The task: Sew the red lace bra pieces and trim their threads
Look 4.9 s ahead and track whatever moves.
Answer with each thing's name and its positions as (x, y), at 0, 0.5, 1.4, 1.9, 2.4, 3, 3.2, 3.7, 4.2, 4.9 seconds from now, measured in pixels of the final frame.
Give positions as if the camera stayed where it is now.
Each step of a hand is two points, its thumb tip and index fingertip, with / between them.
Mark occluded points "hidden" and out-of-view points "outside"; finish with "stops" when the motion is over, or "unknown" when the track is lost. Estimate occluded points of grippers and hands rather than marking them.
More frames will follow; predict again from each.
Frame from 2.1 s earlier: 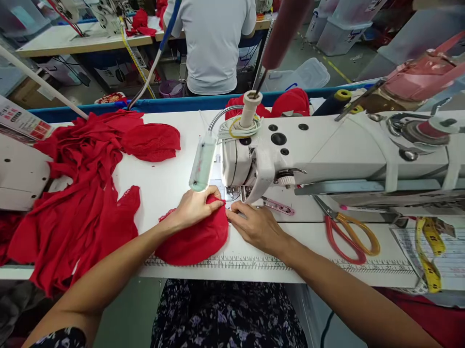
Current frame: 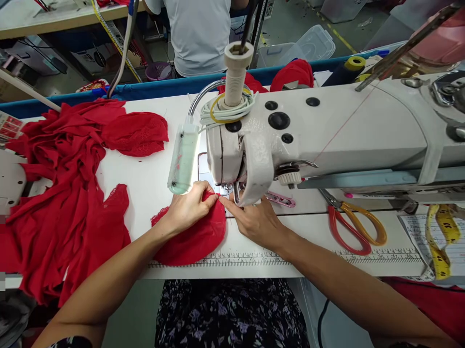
red lace bra cup piece: (191, 234) (191, 232) (186, 229) (187, 222) (187, 220) (187, 216) (187, 217) (186, 219) (186, 218) (188, 214)
left hand: (211, 195)/(207, 200) (210, 195)/(208, 195) (215, 218)/(219, 208) (218, 209)/(221, 205) (216, 208)/(223, 201) (211, 207)/(223, 198) (212, 206)/(223, 200) (211, 209)/(224, 202) (213, 209)/(224, 201) (210, 204)/(225, 195)
right hand: (241, 208)/(222, 197) (242, 205)/(221, 195) (243, 207)/(221, 195) (245, 204)/(223, 188) (244, 205)/(223, 190) (243, 204)/(225, 190) (243, 206)/(225, 191) (243, 206)/(223, 188) stops

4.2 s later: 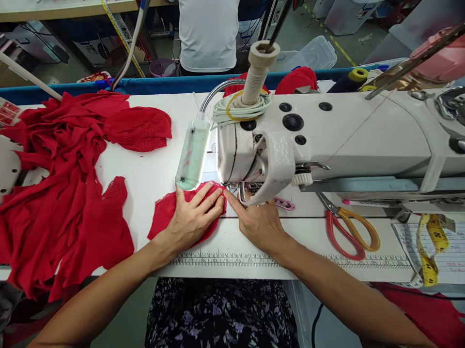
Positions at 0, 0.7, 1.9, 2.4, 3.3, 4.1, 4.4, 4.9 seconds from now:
left hand: (214, 208)/(225, 201) (211, 203)/(226, 195) (210, 210)/(225, 202) (215, 190)/(212, 191) (216, 191)/(214, 195) stops
right hand: (245, 207)/(226, 189) (247, 205)/(225, 186) (245, 206)/(225, 191) (247, 208)/(224, 194) (244, 208)/(227, 195) (231, 216)/(220, 216) (229, 217)/(220, 216) (238, 206)/(223, 190)

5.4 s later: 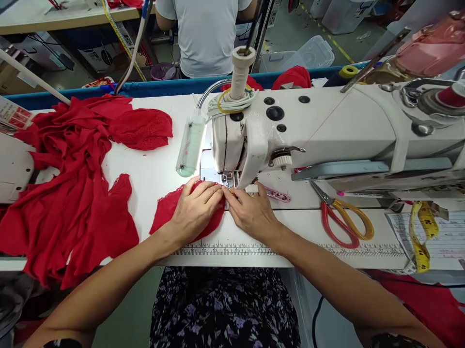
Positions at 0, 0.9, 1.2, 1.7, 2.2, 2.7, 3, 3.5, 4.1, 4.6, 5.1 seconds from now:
red lace bra cup piece: (187, 213) (188, 206) (189, 205) (190, 203) (190, 203) (189, 204) (189, 204) (189, 206) (190, 204) (190, 204) (190, 178)
left hand: (217, 199)/(224, 193) (217, 196)/(224, 190) (216, 194)/(226, 188) (216, 193)/(226, 186) (214, 194)/(225, 186) (215, 193)/(224, 187) (218, 194)/(224, 190) (218, 195)/(225, 191) (216, 193)/(226, 187) (226, 225)/(218, 208) (179, 174)/(192, 168)
right hand: (232, 200)/(223, 186) (236, 197)/(229, 189) (238, 196)/(231, 193) (238, 196)/(235, 198) (238, 197)/(233, 197) (250, 186)/(242, 188) (252, 185)/(243, 188) (251, 185)/(243, 188) (244, 189)/(242, 198) (242, 187)/(239, 192) (233, 198)/(226, 195)

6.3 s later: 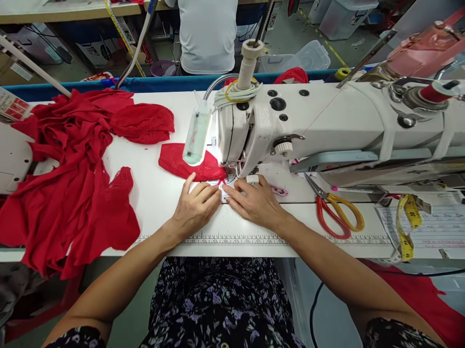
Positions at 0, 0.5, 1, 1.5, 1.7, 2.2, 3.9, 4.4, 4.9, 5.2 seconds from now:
red lace bra cup piece: (191, 162) (191, 162) (191, 163) (193, 164) (192, 164) (191, 164) hidden (198, 177) (194, 182) (193, 181)

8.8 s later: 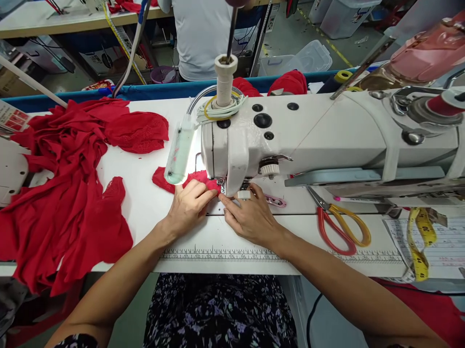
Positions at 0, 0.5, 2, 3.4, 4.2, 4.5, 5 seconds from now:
red lace bra cup piece: (185, 182) (185, 184) (185, 182) (189, 165) stops
left hand: (207, 195)/(216, 192) (208, 200)/(222, 193) (208, 198)/(219, 194) (183, 136)/(178, 140) (214, 210)/(217, 200) (212, 208)/(215, 202) (212, 207)/(214, 203)
right hand: (228, 207)/(219, 194) (234, 203)/(226, 199) (233, 203)/(227, 197) (235, 201)/(229, 196) (236, 200)/(229, 195) (235, 200)/(229, 194) (293, 194)/(284, 187)

